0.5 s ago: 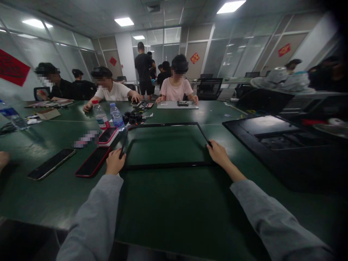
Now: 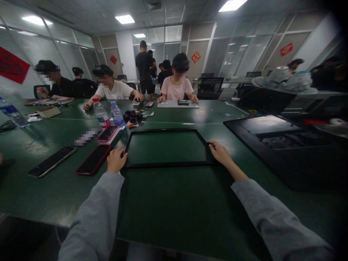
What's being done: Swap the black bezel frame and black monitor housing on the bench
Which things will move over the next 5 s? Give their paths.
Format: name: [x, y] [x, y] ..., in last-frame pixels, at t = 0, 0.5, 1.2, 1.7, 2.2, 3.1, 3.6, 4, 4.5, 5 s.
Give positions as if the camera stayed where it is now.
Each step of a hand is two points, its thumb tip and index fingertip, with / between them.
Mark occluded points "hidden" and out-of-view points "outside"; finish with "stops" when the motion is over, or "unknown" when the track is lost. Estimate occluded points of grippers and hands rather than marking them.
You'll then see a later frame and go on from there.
black bezel frame: [167, 147] [168, 148] [171, 129] [169, 134] [168, 146] stops
left hand: [126, 153]/[126, 148] [125, 153]/[126, 149] [117, 145]/[111, 137] [121, 145]/[119, 137] [125, 152]/[125, 148] stops
right hand: [210, 145]/[207, 142] [210, 151]/[210, 148] [219, 143]/[224, 135] [217, 143]/[218, 138] [211, 149]/[210, 146] stops

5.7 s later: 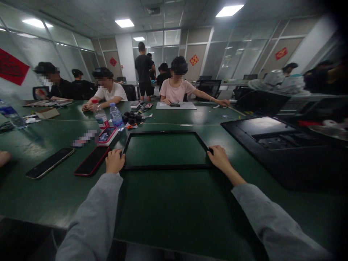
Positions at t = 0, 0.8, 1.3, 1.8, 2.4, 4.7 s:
black bezel frame: [165, 150] [165, 148] [166, 150] [168, 147] [166, 150] [160, 121]
black monitor housing: [281, 144] [281, 144] [281, 144] [281, 144] [281, 144] [197, 142]
left hand: [123, 154]/[123, 151] [123, 152]/[122, 147] [124, 154]/[124, 148] [124, 154]/[124, 148] [124, 154]/[124, 148] [130, 157]/[126, 155]
right hand: [209, 151]/[208, 147] [209, 151]/[208, 147] [208, 151]/[209, 147] [210, 149]/[209, 145] [209, 151]/[207, 148] [224, 162]/[226, 148]

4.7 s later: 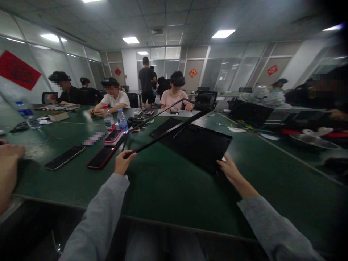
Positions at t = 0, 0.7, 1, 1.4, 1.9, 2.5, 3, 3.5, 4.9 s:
black bezel frame: [162, 125] [171, 138] [168, 140] [168, 143] [165, 142] [165, 143] stops
black monitor housing: [191, 142] [169, 141] [169, 141] [169, 141] [165, 141] [165, 142] stops
left hand: [136, 153]/[132, 152] [143, 156]/[140, 154] [142, 157]/[139, 154] [141, 155]/[138, 150] [129, 148]/[126, 145] [129, 149]/[126, 146] [129, 147]/[124, 144] [151, 151]/[149, 145] [129, 149]/[125, 147]
right hand: [215, 160]/[217, 149] [210, 143]/[207, 144] [206, 149]/[206, 146] [205, 151]/[205, 148] [203, 148]/[202, 143] [202, 148]/[202, 143] [203, 148]/[204, 143] [190, 150]/[190, 145] [198, 152]/[197, 153]

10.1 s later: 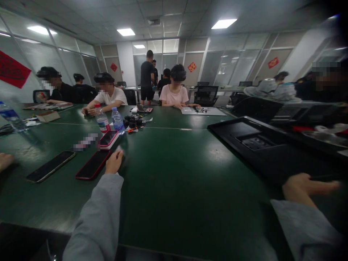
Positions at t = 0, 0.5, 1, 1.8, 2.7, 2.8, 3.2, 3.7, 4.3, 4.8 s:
black bezel frame: hidden hidden hidden [175, 137] [170, 150] stops
left hand: [122, 152]/[123, 152] [123, 151]/[124, 151] [123, 151]/[124, 151] [127, 147]/[123, 142] [129, 154]/[128, 154] [129, 154]/[128, 154] [129, 156]/[127, 153] stops

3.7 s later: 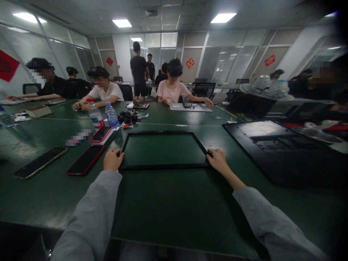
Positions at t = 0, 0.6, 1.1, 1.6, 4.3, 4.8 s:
black bezel frame: [164, 149] [163, 150] [164, 148] [167, 133] [164, 150] [170, 121]
left hand: [123, 152]/[121, 150] [123, 153]/[120, 150] [121, 153]/[119, 150] [116, 144]/[111, 138] [135, 167]/[131, 164] [130, 155]/[127, 154]
right hand: [208, 154]/[207, 150] [208, 154]/[207, 150] [208, 153]/[206, 148] [215, 146]/[218, 140] unknown

